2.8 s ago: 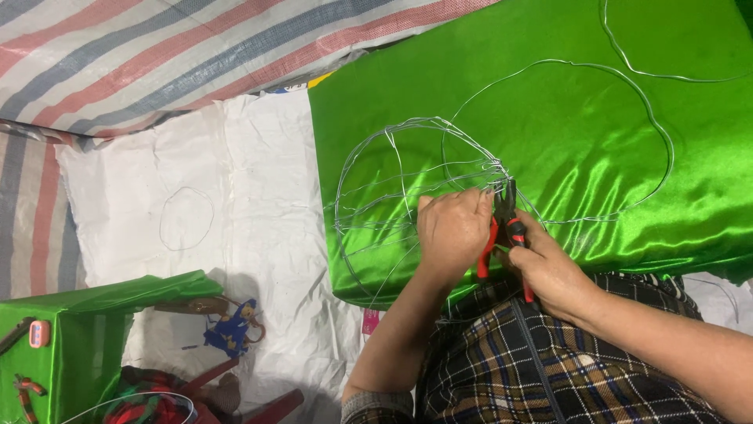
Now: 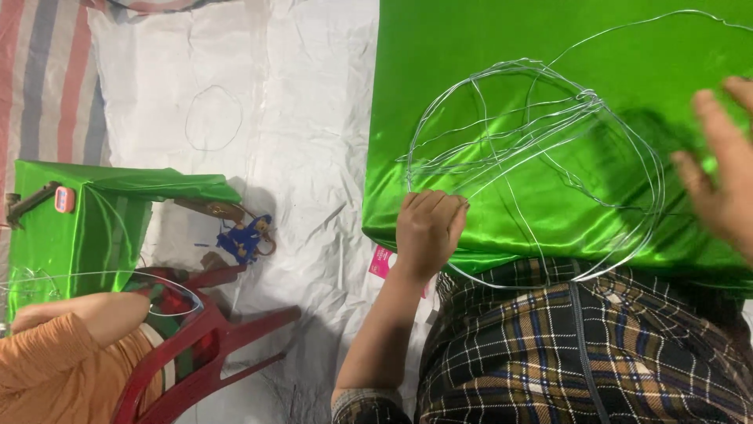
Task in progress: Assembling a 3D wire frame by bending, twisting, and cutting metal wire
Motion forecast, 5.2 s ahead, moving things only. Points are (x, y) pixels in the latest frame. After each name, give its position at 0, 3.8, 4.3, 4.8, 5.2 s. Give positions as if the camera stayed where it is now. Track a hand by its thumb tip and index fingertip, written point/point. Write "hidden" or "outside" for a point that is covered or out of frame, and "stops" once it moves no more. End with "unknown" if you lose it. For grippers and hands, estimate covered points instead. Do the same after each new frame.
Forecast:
round silver wire frame: (535, 173) (560, 143) (559, 144) (508, 125) (506, 122)
left hand: (464, 203)/(460, 210) (503, 164)/(514, 158) (513, 143)/(522, 135) (482, 133)/(485, 127) (478, 134)/(485, 127)

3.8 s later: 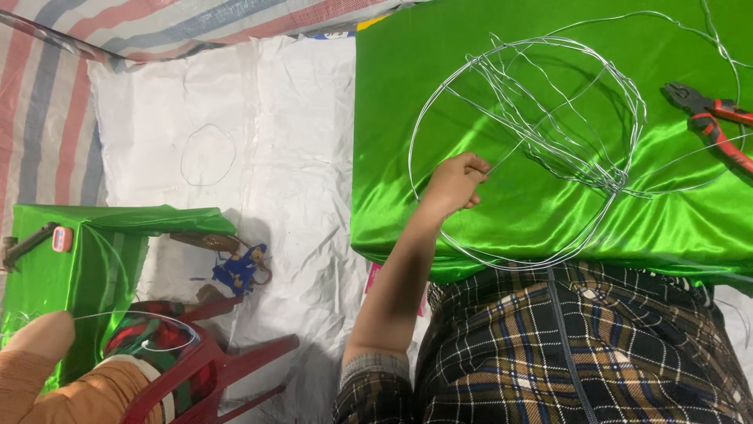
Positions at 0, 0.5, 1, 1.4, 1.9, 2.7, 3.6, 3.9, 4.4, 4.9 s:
round silver wire frame: (526, 153) (524, 154) (477, 140) (474, 137) (574, 119) (477, 156) (500, 128) (541, 107) (594, 99) (603, 102)
left hand: (477, 176)/(487, 170) (482, 155)/(491, 148) (454, 149)/(457, 143) (450, 150)/(456, 143) (362, 127)/(364, 118) (318, 143)/(323, 131) (227, 197)/(218, 183) (181, 226)/(171, 213) (105, 285)/(88, 272) (182, 240)/(180, 237)

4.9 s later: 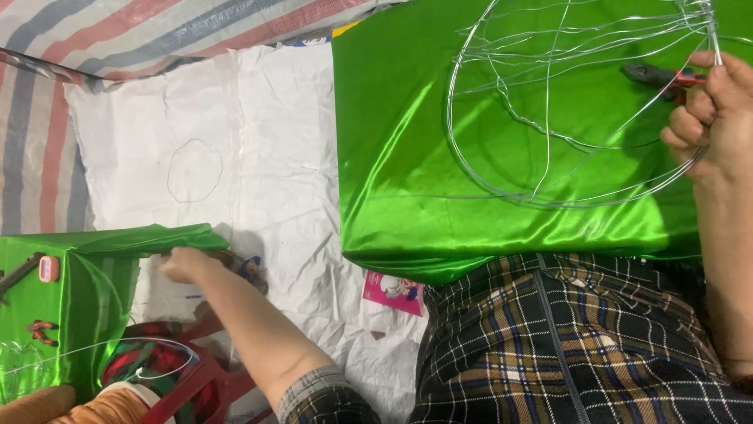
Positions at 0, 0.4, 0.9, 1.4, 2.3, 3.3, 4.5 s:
round silver wire frame: (582, 85) (578, 95) (570, 98) (563, 87) (558, 122) (532, 155) (537, 152)
left hand: (173, 257)/(172, 254) (490, 224)/(487, 189) (482, 207)/(482, 218) (470, 211)/(451, 213) (408, 183)/(387, 175) (416, 187)/(414, 194) (418, 199)/(406, 207)
right hand: (722, 63)/(694, 62) (705, 77)/(682, 79) (700, 86)/(681, 77) (701, 82)/(679, 76) (702, 94)/(678, 87) (639, 122)/(638, 132) (643, 127)/(651, 137)

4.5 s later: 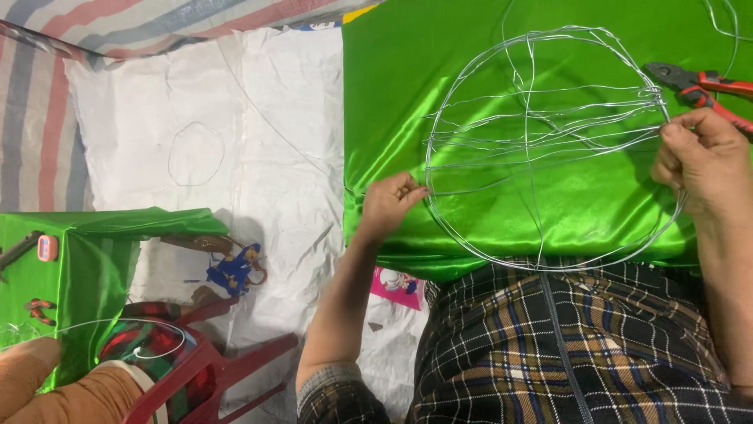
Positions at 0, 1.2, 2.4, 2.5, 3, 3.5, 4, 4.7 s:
round silver wire frame: (553, 147) (549, 154) (543, 155) (544, 156) (535, 159) (537, 166) (539, 164) (529, 156)
left hand: (427, 190)/(415, 198) (446, 199)/(432, 149) (427, 183)/(423, 180) (427, 187)/(422, 185) (417, 193)/(416, 188) (418, 200)/(416, 196) (421, 197)/(419, 192) (403, 142)/(391, 128)
right hand: (665, 126)/(673, 137) (647, 154)/(655, 162) (662, 153)/(642, 148) (691, 137)/(687, 120) (654, 127)/(640, 108) (635, 133)/(643, 148) (624, 111)/(630, 125) (637, 166)/(638, 179)

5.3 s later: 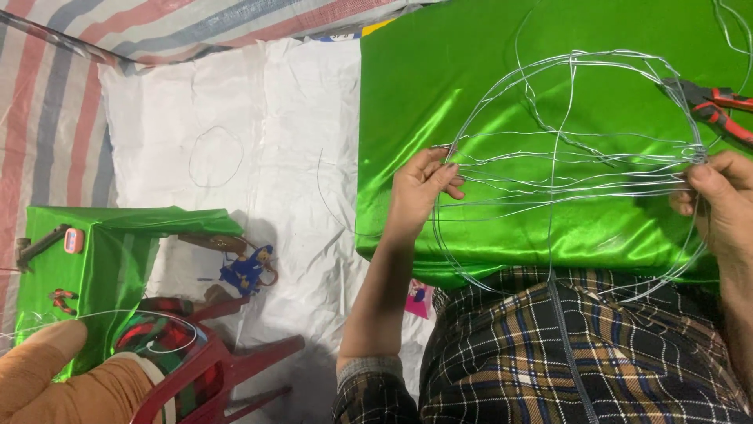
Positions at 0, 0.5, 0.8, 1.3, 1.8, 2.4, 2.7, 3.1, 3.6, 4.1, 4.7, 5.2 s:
round silver wire frame: (571, 174) (564, 174) (564, 175) (571, 174) (574, 171) (588, 173) (590, 172) (585, 169) (588, 171) (585, 171) (583, 170) (578, 169)
left hand: (455, 169)/(454, 153) (452, 177)/(457, 168) (447, 175)/(455, 168) (450, 166)/(456, 154) (444, 166)/(454, 155) (454, 169)/(462, 150) (453, 169)/(464, 154) (444, 159)/(429, 142) (525, 157)/(526, 157) (528, 166)/(527, 166) (555, 185)/(533, 162) (539, 179)/(525, 157)
right hand: (695, 170)/(703, 179) (685, 168)/(688, 177) (678, 174)/(679, 183) (680, 175)/(680, 189) (692, 142)/(682, 137) (709, 122)/(703, 124) (713, 114)/(712, 136) (730, 115)/(721, 138) (744, 123)/(727, 144) (728, 119)/(718, 142) (723, 119)/(714, 140) (685, 144)/(692, 164)

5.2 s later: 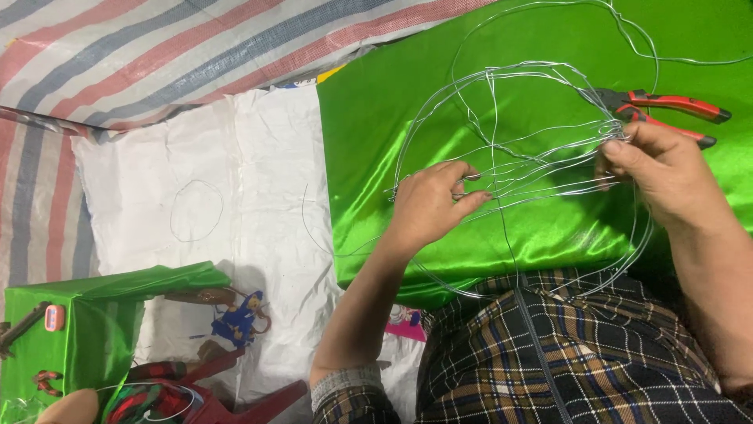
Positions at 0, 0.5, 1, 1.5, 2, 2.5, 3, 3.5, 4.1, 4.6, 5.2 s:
round silver wire frame: (521, 181) (521, 184) (516, 179) (520, 176) (521, 163) (505, 170) (465, 170) (410, 166) (402, 151) (412, 164) (415, 158)
red and black pliers: (640, 108) (640, 108) (640, 108) (640, 108) (640, 108) (640, 108) (640, 104) (654, 91) (557, 187) (557, 191) (560, 182)
left hand: (487, 196)/(474, 177) (478, 189)/(471, 180) (556, 182)/(553, 173) (582, 174)/(567, 167) (576, 225)/(573, 219) (572, 170)/(566, 169) (518, 160)/(511, 160) (479, 146)/(476, 140) (488, 149)/(484, 150) (499, 158)/(495, 154) (499, 162)/(487, 160)
right hand: (607, 148)/(617, 164) (614, 160)/(618, 172) (625, 151)/(600, 170) (618, 142)/(598, 162) (629, 147)/(615, 156) (611, 158)/(595, 159) (642, 126)/(664, 86) (662, 114)/(653, 80) (577, 213)/(550, 192) (573, 218)/(552, 195) (569, 207)/(555, 153)

